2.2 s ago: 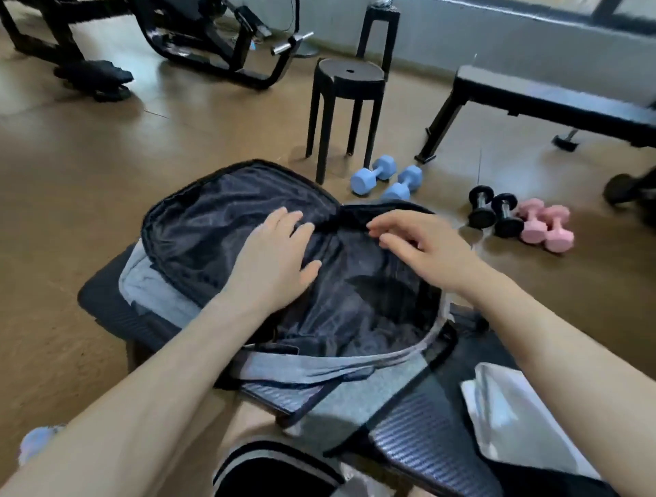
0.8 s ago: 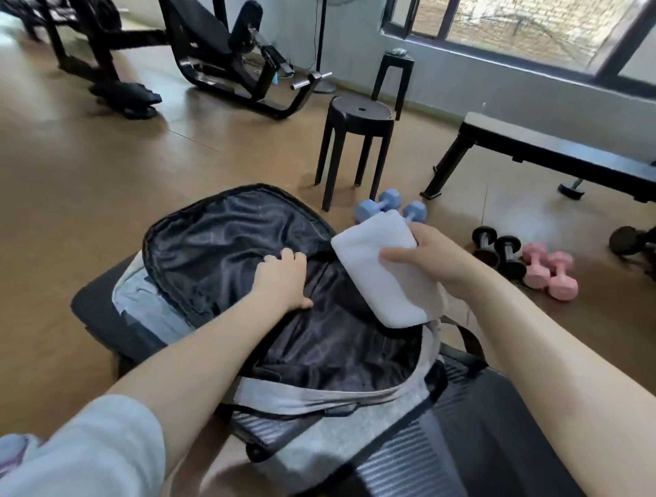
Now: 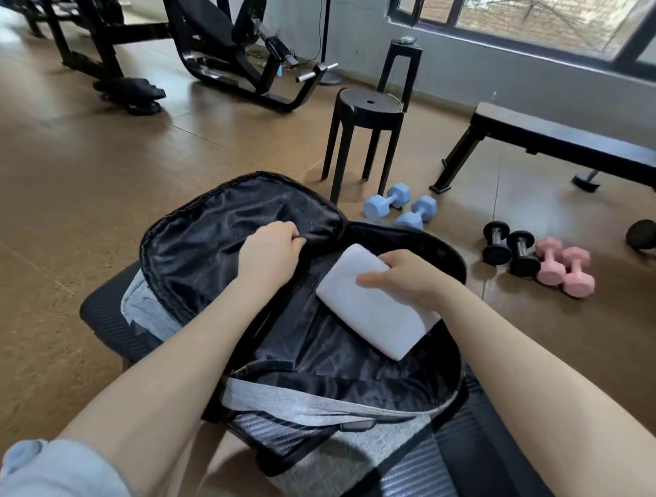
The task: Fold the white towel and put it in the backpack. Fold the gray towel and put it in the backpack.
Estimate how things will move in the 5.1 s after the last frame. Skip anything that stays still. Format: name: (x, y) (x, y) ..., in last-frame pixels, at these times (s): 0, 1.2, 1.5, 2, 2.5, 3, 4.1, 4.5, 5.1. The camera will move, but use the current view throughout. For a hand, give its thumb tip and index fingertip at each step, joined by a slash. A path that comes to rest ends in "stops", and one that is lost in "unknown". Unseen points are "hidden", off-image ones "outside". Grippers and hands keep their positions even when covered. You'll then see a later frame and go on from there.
white towel: (374, 302) (327, 280) stops
gray backpack with black lining: (297, 302) (295, 311) (474, 420) stops
left hand: (303, 232)/(293, 235) (329, 282)/(306, 271) (473, 336)/(463, 315) outside outside outside outside outside/(618, 483) (621, 485)/(614, 491)
right hand: (356, 278)/(373, 283) (353, 298)/(348, 291) (485, 361)/(467, 356) outside outside outside outside outside outside

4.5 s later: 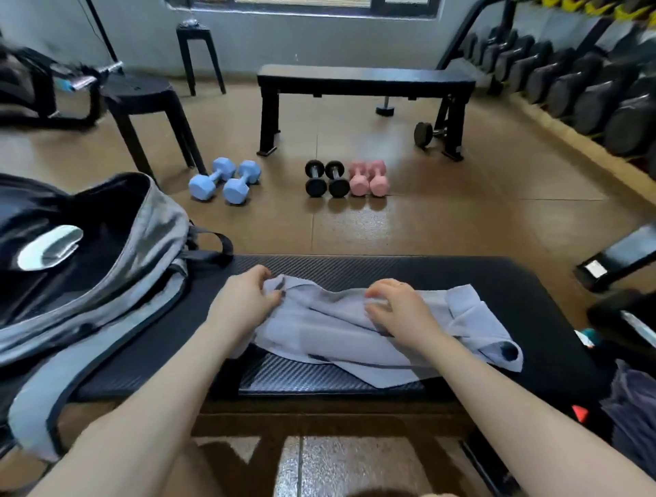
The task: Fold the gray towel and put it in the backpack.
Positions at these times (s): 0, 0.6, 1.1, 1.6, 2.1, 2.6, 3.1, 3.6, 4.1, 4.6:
gray towel: (364, 333) (361, 332) (369, 341) (357, 348) (377, 329) (361, 340) (329, 337) (340, 331) (310, 318) (343, 308)
left hand: (279, 285)/(271, 279) (293, 283)/(295, 289) (286, 303)/(276, 296) (301, 286)/(280, 292) (239, 300)/(210, 296) (243, 314)/(244, 320) (194, 319)/(201, 334) (247, 315)/(249, 307) (437, 303)/(427, 289) (437, 278)/(415, 254)
right hand: (367, 304)/(364, 295) (409, 295)/(415, 292) (440, 317)/(436, 329) (457, 266)/(454, 272) (270, 289)/(270, 278) (283, 240)/(280, 246) (313, 200)/(305, 200) (307, 273)/(295, 269) (468, 302)/(474, 304) (507, 257)/(506, 266)

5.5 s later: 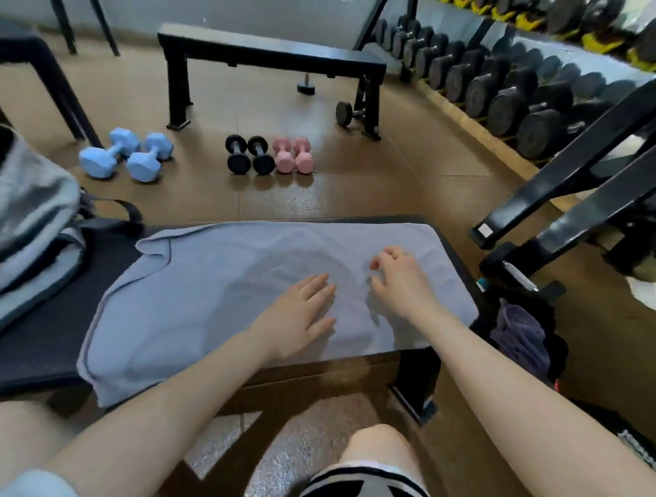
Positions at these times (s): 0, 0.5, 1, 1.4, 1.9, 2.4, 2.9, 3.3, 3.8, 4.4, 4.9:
gray towel: (277, 287) (249, 322) (255, 302) (262, 299) (209, 283) (200, 286) (291, 287) (293, 286) (295, 295) (309, 281) (303, 271)
left hand: (341, 315)/(335, 277) (91, 339)/(65, 337) (68, 330)/(74, 339) (106, 310)/(98, 328) (28, 271)/(26, 288) (46, 228)/(54, 243) (347, 259)/(343, 265) (352, 287)/(350, 309) (253, 208)/(246, 213) (247, 219)/(239, 201) (237, 275)/(216, 289)
right hand: (377, 274)/(375, 268) (165, 250)/(128, 228) (167, 253)/(144, 241) (168, 190)/(168, 207) (145, 165)/(144, 180) (165, 139)/(162, 160) (365, 207)/(360, 199) (369, 238)/(369, 239) (360, 229)/(362, 234) (361, 207)/(362, 201) (366, 264)/(377, 269)

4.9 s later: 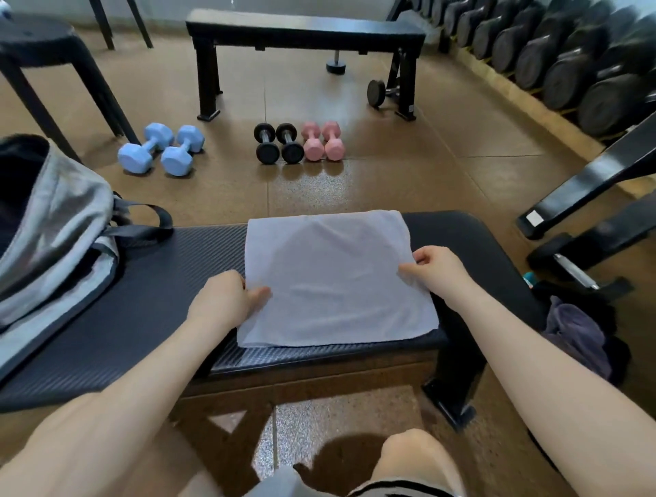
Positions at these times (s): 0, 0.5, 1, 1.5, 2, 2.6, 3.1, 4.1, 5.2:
gray towel: (333, 279) (314, 286) (314, 286) (314, 293) (302, 307) (302, 270) (297, 267) (295, 265) (271, 269)
left hand: (264, 283)/(243, 299) (240, 308)/(229, 328) (226, 329)/(223, 315) (237, 354)/(243, 334) (207, 320)/(220, 315) (214, 225)/(220, 235) (268, 248)/(264, 233) (360, 271)/(335, 227) (298, 252)/(298, 237)
right hand: (401, 270)/(414, 275) (412, 286)/(415, 296) (404, 314)/(425, 320) (425, 314)/(422, 316) (431, 302)/(435, 304) (373, 223)/(377, 235) (310, 236)/(315, 221) (345, 241)/(357, 229) (300, 281)/(298, 229)

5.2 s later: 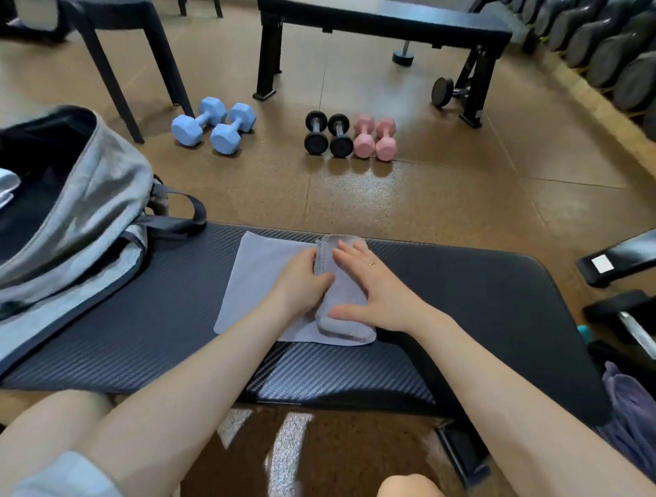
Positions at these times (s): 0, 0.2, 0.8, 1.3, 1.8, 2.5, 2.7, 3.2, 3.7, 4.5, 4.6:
gray towel: (297, 290) (302, 293) (300, 289) (318, 292) (322, 291) (115, 294) outside outside outside outside outside
gray backpack with black lining: (67, 215) (67, 215) (67, 215) (67, 215) (67, 215) (67, 215) (67, 215) outside outside outside outside
left hand: (329, 276)/(332, 257) (302, 274)/(290, 241) (273, 276)/(261, 280) (321, 362)/(329, 322) (322, 349)/(301, 283) (80, 284)/(98, 234) outside outside outside outside outside
right hand: (326, 312)/(334, 250) (309, 325)/(323, 247) (280, 316)/(333, 245) (329, 321)/(312, 274) (342, 341)/(314, 299) (101, 293)/(88, 254) outside outside outside outside outside

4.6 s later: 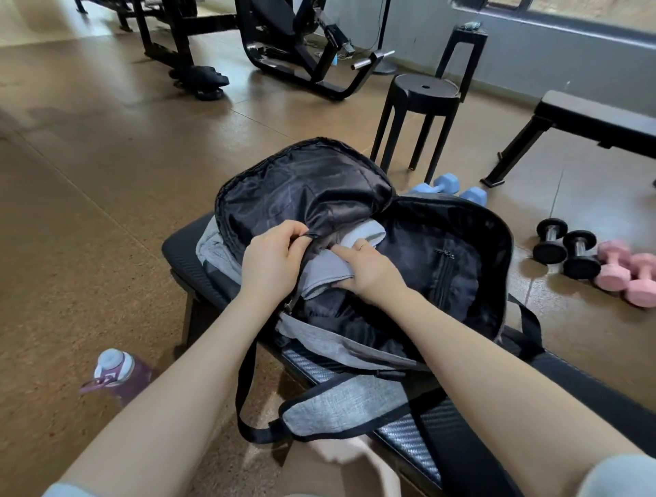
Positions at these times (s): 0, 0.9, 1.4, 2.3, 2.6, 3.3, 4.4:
gray towel: (324, 271) hidden hidden hidden hidden hidden (369, 303)
gray backpack with black lining: (357, 266) (533, 364) stops
left hand: (304, 231)/(305, 231) outside unknown
right hand: (334, 280)/(331, 250) outside outside outside outside unknown

